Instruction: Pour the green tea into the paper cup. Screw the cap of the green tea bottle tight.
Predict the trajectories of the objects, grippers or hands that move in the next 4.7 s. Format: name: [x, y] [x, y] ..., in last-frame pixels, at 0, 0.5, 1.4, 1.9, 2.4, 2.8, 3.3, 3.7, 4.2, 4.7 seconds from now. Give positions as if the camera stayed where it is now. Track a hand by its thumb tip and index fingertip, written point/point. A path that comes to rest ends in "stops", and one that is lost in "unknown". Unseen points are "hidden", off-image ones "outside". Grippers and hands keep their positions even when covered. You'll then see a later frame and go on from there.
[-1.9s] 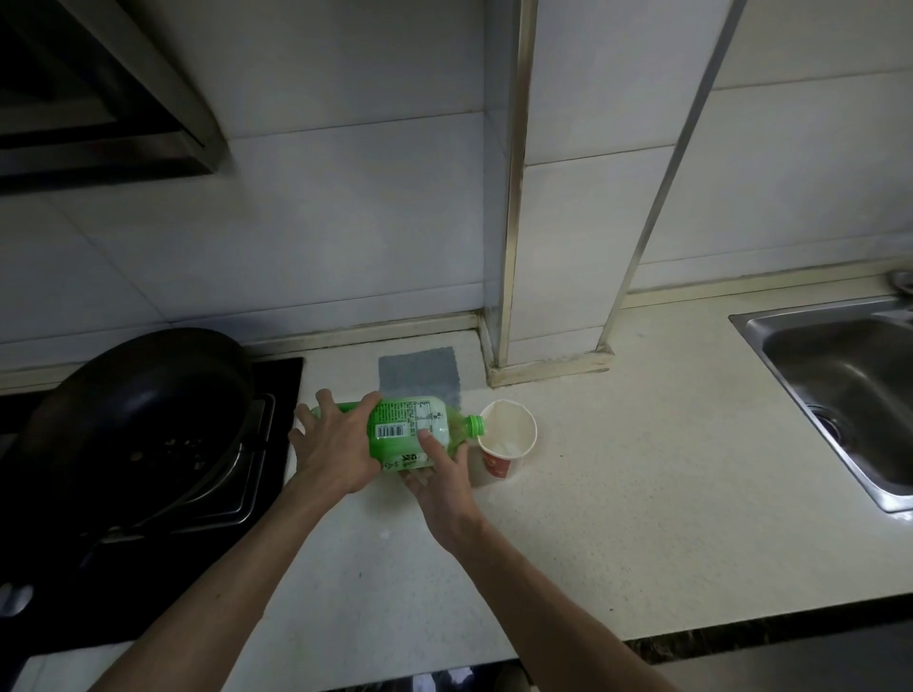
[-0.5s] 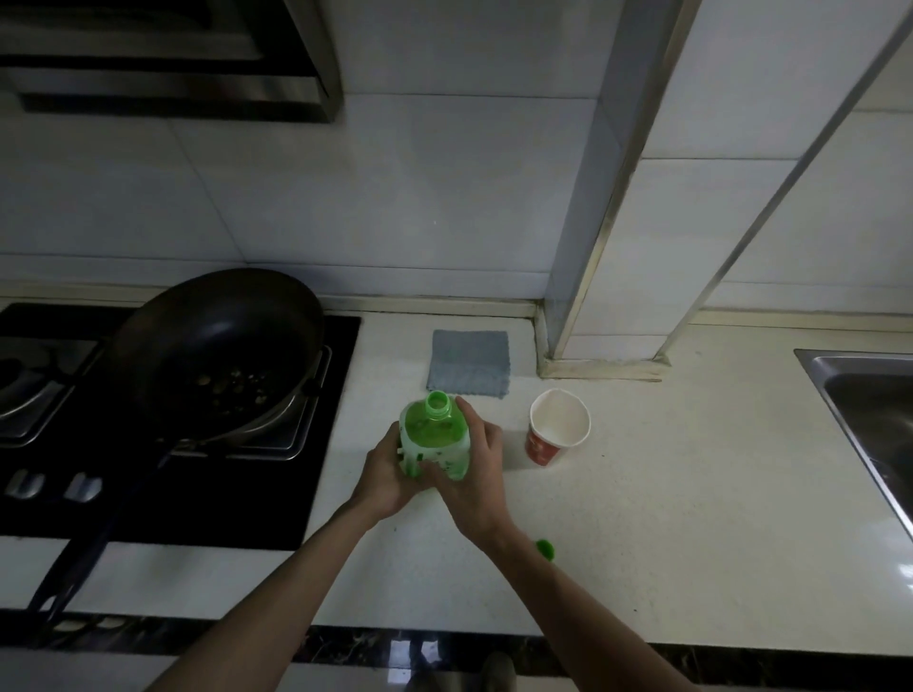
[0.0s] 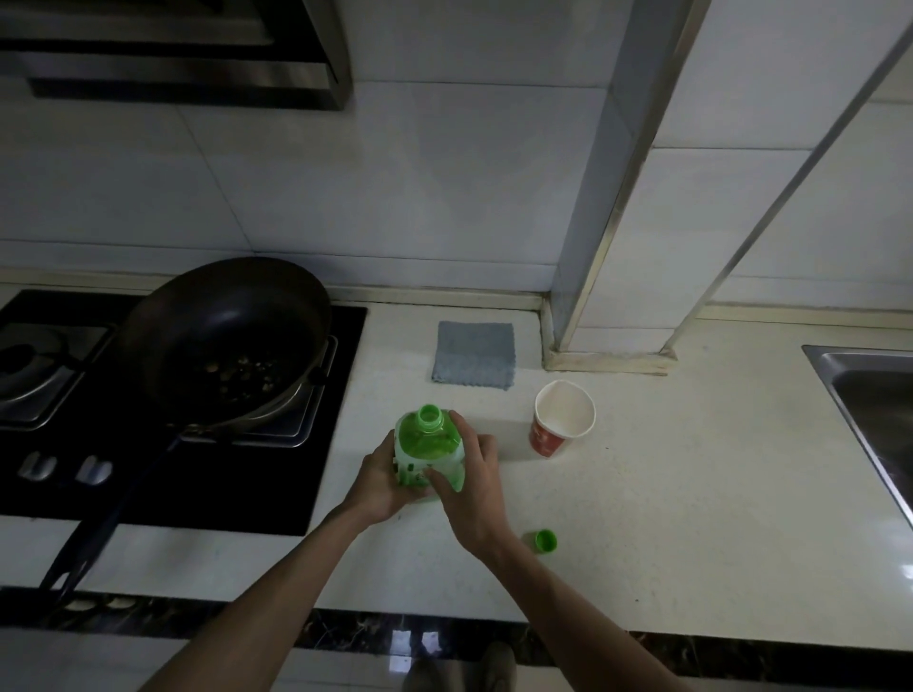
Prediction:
green bottle cap: [545, 541] [545, 541] [545, 541] [543, 541] [478, 443] [406, 414] [400, 428] stops
right hand: [430, 470]/[454, 411] [432, 470]/[449, 413] [519, 541]/[550, 504] [527, 540]/[546, 523] [468, 445]/[471, 428] [408, 417]/[417, 406] [417, 426]/[408, 406] [426, 421]/[407, 410] [408, 434]/[413, 401] [412, 440]/[419, 391]

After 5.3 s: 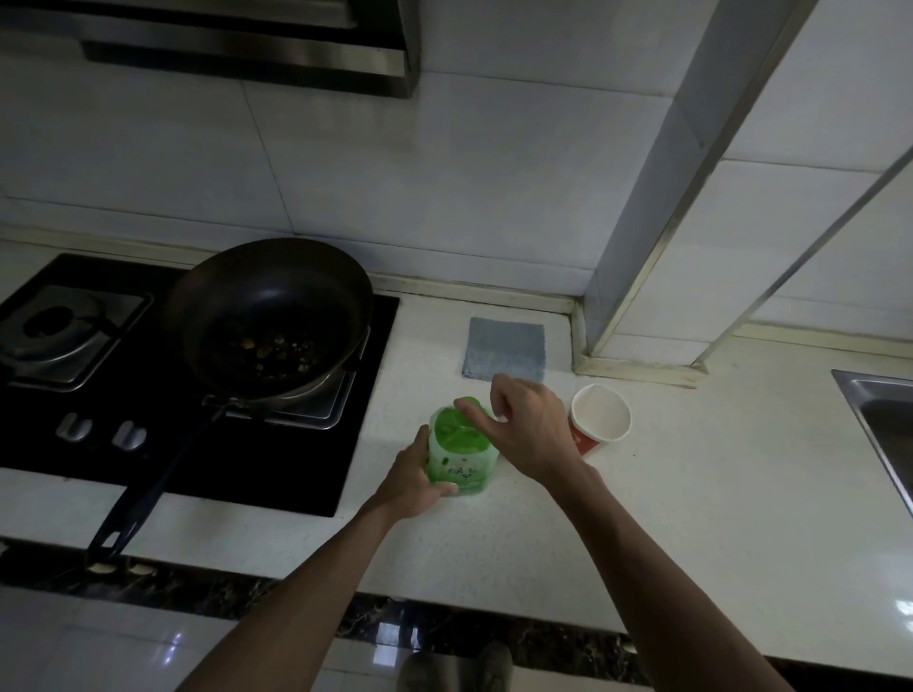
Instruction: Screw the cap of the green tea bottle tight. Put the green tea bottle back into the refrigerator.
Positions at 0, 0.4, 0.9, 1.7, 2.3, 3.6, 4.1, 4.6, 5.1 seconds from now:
green tea bottle: [462, 452] [462, 452] [460, 452] [459, 455] [460, 457] [467, 441] [464, 349] [437, 279] [64, 367]
green bottle cap: [466, 408] [470, 410] [469, 409] [470, 413] [472, 418] [481, 401] [497, 277] [457, 144] outside
left hand: [457, 488]/[449, 433] [456, 488]/[448, 434] [457, 489]/[450, 435] [456, 493]/[449, 434] [459, 494]/[452, 429] [461, 487]/[442, 425] [396, 362]/[432, 383] [362, 311]/[408, 328] [3, 457]/[138, 442]
right hand: [459, 397]/[493, 412] [461, 420]/[467, 396] [468, 420]/[460, 396] [451, 416]/[475, 412] [452, 414]/[481, 419] [455, 457]/[475, 395] [447, 364]/[477, 293] [412, 284]/[459, 172] outside

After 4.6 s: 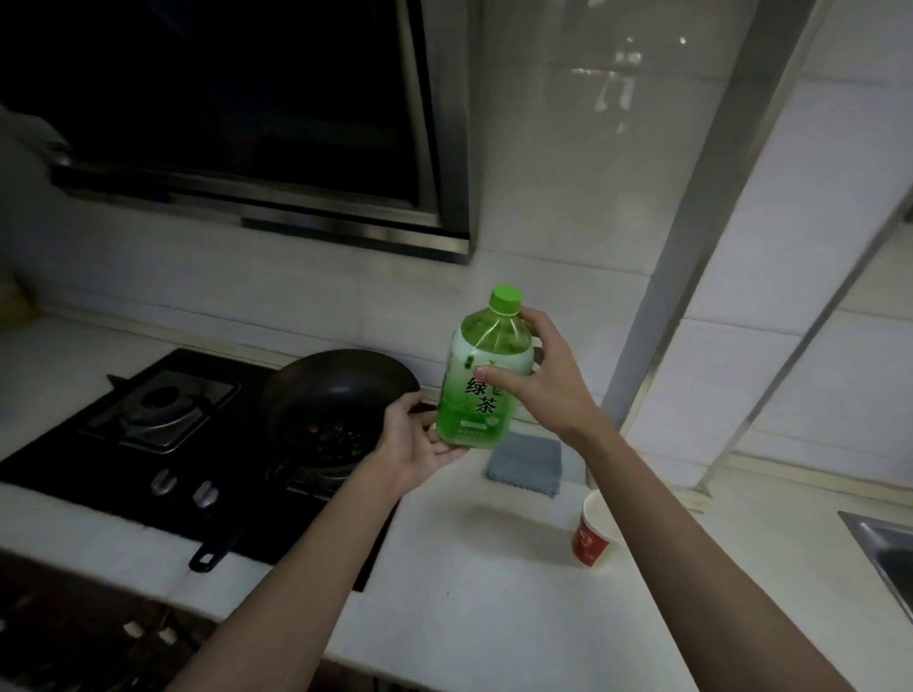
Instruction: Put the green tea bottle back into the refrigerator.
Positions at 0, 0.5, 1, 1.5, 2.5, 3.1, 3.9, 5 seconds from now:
green tea bottle: [485, 375] [293, 392] outside hidden hidden hidden hidden outside
green bottle cap: [505, 298] [259, 271] outside hidden hidden hidden hidden hidden
left hand: [430, 395]/[456, 414] [230, 445]/[280, 460] outside unknown
right hand: [475, 371]/[506, 313] [268, 385]/[279, 296] outside unknown

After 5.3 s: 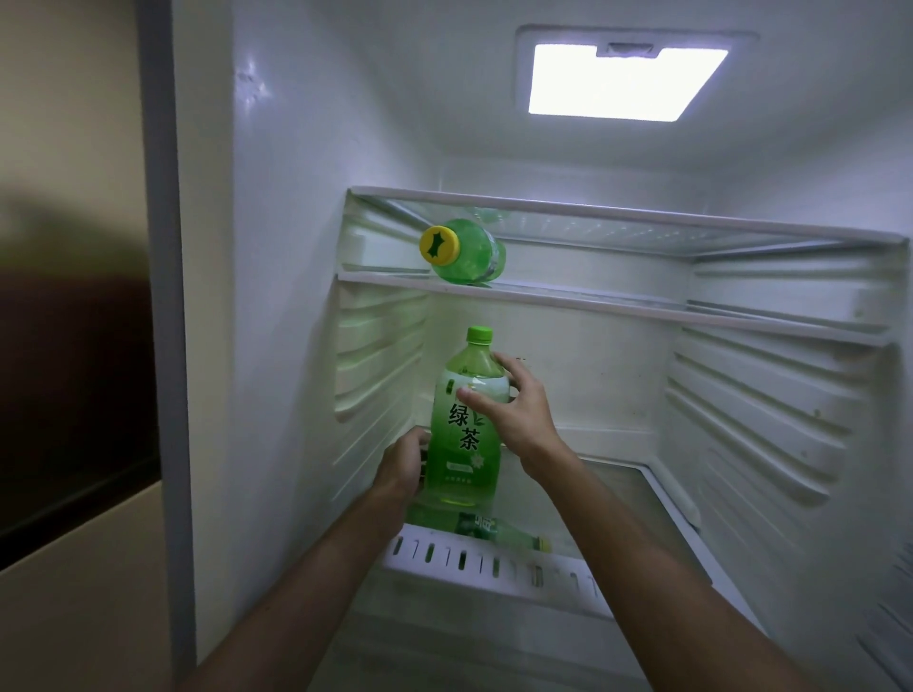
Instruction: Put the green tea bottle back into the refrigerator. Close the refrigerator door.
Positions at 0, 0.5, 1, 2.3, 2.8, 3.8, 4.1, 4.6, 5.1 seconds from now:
left hand: [427, 435]/[452, 454] [449, 450]/[453, 458] [440, 599]/[418, 572] unknown
right hand: [456, 395]/[491, 352] [482, 421]/[522, 393] [512, 589]/[540, 524] unknown

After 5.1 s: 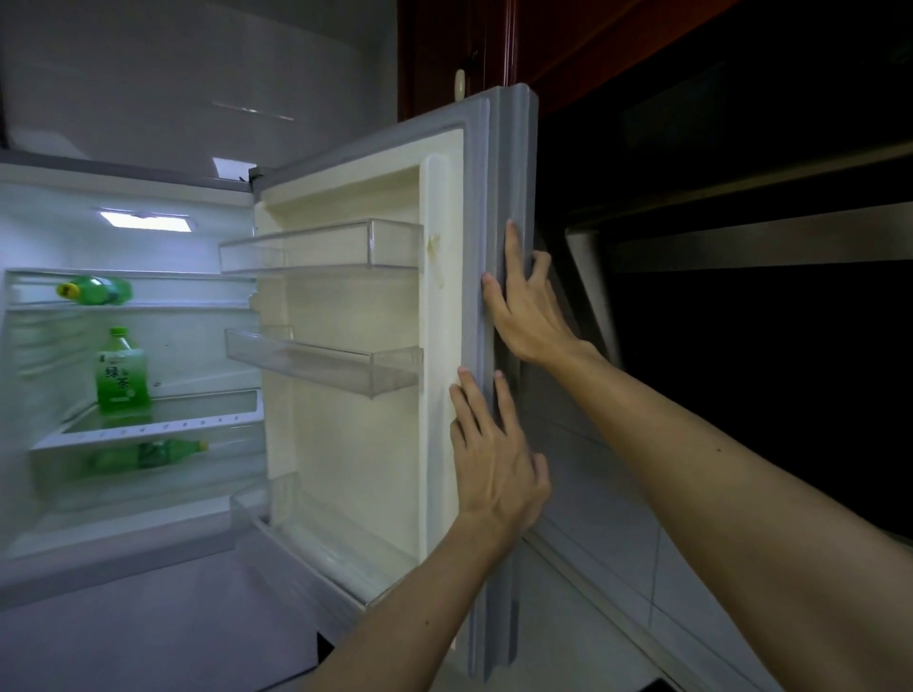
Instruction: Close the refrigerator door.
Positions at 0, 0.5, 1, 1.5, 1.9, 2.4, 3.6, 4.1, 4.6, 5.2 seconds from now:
white upper refrigerator door: [378, 374] [356, 380] [246, 388] [84, 393] [60, 362] [91, 362] [97, 334] [100, 334] [124, 356] [124, 356]
left hand: [536, 452]/[492, 376] [496, 465]/[447, 382] [312, 491]/[247, 387] [11, 484]/outside outside outside outside outside outside outside
right hand: [487, 270]/[514, 217] [453, 261]/[466, 204] [251, 271]/[249, 187] outside outside outside outside outside outside [15, 492]/[35, 455]

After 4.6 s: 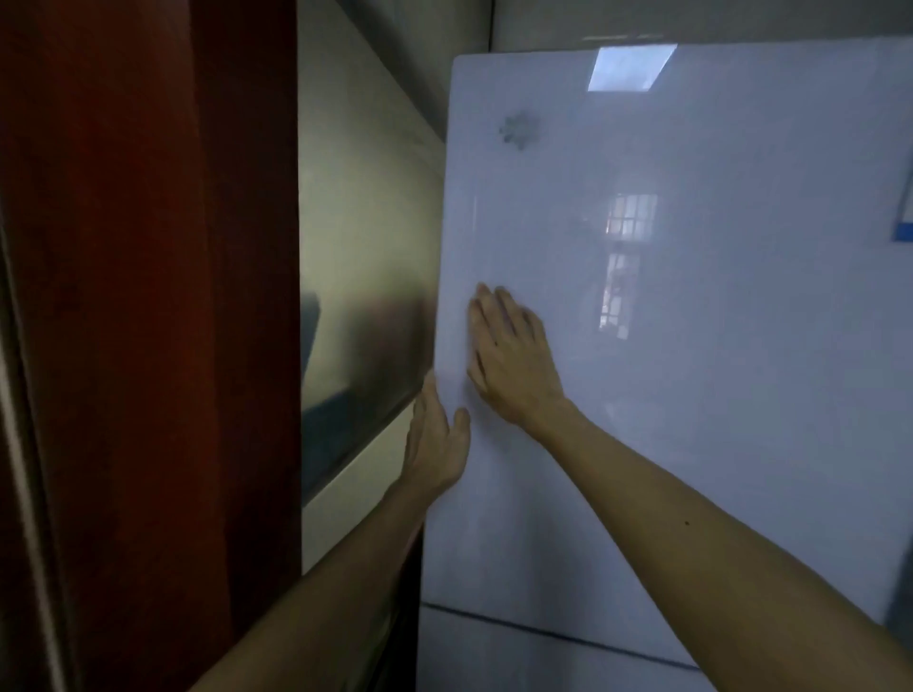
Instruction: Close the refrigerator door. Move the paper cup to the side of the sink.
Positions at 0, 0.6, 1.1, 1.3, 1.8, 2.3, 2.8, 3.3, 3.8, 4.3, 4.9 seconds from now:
left hand: [462, 405]/[435, 367] [530, 598]/[499, 535] outside outside unknown
right hand: [479, 361]/[481, 309] [627, 591]/[618, 520] outside/[727, 678] outside unknown

